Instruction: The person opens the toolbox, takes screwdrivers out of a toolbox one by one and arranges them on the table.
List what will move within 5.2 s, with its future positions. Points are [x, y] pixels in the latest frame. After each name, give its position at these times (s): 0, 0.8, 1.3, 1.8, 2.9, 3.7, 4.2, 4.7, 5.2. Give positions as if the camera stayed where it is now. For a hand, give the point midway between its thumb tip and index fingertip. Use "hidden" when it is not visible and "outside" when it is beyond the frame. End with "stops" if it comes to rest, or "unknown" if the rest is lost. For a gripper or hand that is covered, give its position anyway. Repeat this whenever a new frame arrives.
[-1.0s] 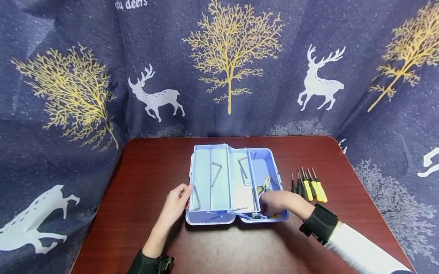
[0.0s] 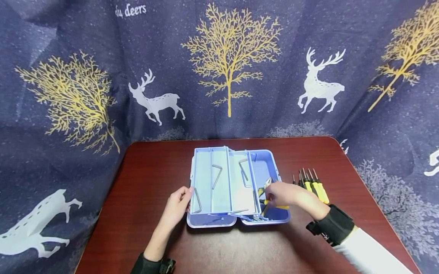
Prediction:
yellow-handled screwdriver: [272, 205] [315, 188] [334, 187] [330, 191] hidden [330, 191] stops
right hand: [270, 205] [312, 188] [334, 185] [331, 190] unknown

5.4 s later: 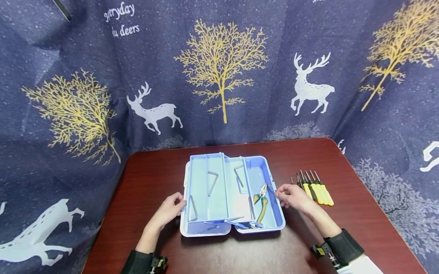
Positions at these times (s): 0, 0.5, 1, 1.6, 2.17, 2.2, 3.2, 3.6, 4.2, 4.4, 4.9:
blue toolbox with white lid and pink handle: [233, 196] [231, 194] [230, 193] [232, 193] [238, 192] [239, 192] [245, 191] [244, 194] [238, 197] stops
left hand: [183, 204] [184, 194] [181, 179] [189, 181] [195, 180] [196, 180] [228, 177] [234, 183] [235, 185] [237, 182] [246, 192]
right hand: [275, 197] [274, 197] [268, 198] [268, 198] [269, 196] [270, 196] [270, 193] [266, 196] [259, 197] stops

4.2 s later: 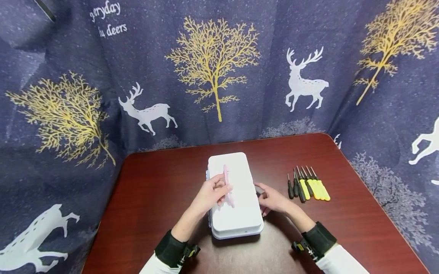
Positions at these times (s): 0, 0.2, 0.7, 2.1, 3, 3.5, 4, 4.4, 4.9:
left hand: [231, 184] [232, 180] [241, 190] [242, 202] [242, 210] [240, 213] [225, 219] [221, 217] [204, 203]
right hand: [255, 194] [254, 194] [257, 192] [255, 185] [254, 192] [252, 192] [245, 158] [241, 157] [256, 164]

